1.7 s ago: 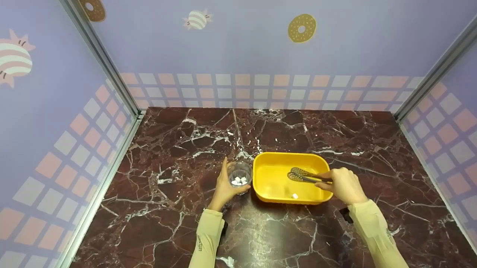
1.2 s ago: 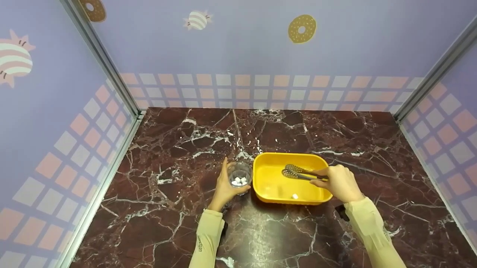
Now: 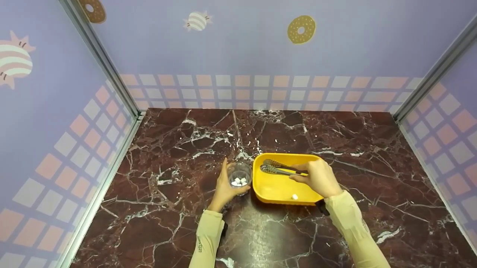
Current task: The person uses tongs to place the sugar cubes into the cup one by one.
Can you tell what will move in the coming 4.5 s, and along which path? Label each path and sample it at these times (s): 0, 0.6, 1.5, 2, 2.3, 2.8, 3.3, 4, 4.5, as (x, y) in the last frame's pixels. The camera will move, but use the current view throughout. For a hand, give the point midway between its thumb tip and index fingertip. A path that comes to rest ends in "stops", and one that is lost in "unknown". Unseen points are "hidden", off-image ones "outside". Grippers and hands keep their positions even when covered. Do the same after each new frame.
metal tongs: (283, 170) (269, 170) (264, 172) (271, 172) (277, 172) (293, 174) (305, 180) (310, 187) (309, 190)
white sugar cube: (267, 166) (253, 167) hidden hidden hidden hidden hidden hidden hidden
right hand: (287, 169) (274, 169) (268, 170) (275, 171) (281, 171) (296, 173) (307, 178) (312, 185) (311, 188)

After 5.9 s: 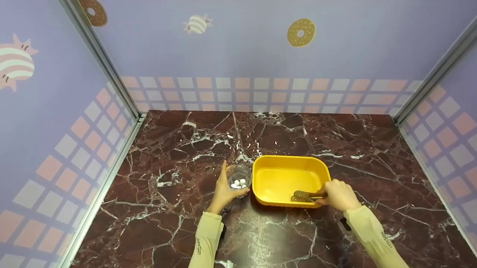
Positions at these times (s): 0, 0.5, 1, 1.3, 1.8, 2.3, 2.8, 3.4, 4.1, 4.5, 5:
metal tongs: (312, 197) (312, 197) (311, 192) (312, 190) (310, 186) (305, 181) (295, 175) (290, 175) (289, 178) (290, 179) (298, 183)
right hand: (312, 196) (312, 195) (313, 190) (313, 188) (312, 185) (308, 180) (299, 174) (293, 174) (292, 176) (295, 178) (301, 182)

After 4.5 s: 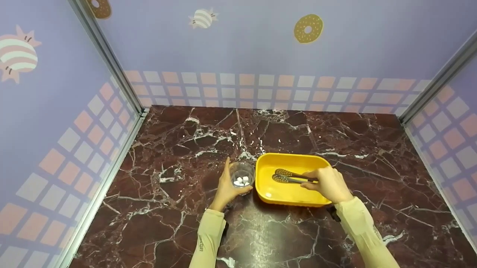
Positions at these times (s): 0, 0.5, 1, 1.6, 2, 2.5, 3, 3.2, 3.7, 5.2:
metal tongs: (294, 178) (302, 182) (303, 187) (289, 191) (286, 193) (285, 194) (286, 194) (286, 193) (290, 191) (302, 177)
white sugar cube: (268, 195) (268, 195) (268, 195) hidden hidden hidden hidden hidden hidden (285, 174)
right hand: (299, 177) (305, 181) (306, 185) (292, 189) (287, 192) (286, 193) (287, 193) (287, 193) (291, 191) (305, 176)

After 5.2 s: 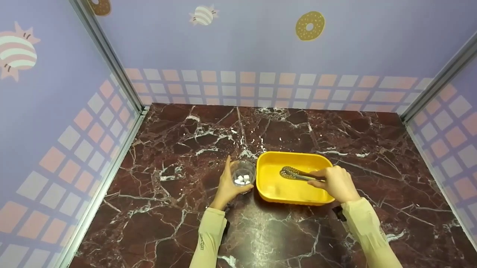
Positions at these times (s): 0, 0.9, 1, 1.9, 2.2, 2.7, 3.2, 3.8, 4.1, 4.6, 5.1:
metal tongs: (303, 176) (292, 167) (290, 165) (268, 163) (264, 166) (263, 168) (268, 167) (281, 168) (288, 167) (310, 164) (344, 164)
white sugar cube: (286, 173) (275, 163) (273, 162) (251, 161) (248, 165) hidden hidden hidden hidden hidden hidden
right hand: (306, 175) (296, 165) (294, 164) (272, 162) (268, 164) (266, 166) (273, 166) (286, 168) (292, 168) (316, 166) (345, 166)

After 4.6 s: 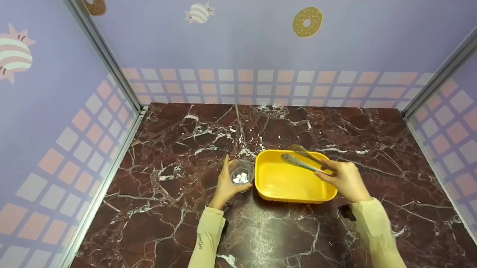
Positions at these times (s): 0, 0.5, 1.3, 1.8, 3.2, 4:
metal tongs: (308, 162) (342, 162) (356, 178) (353, 181) stops
right hand: (314, 164) (344, 163) (356, 179) (353, 183) (349, 192) (352, 190)

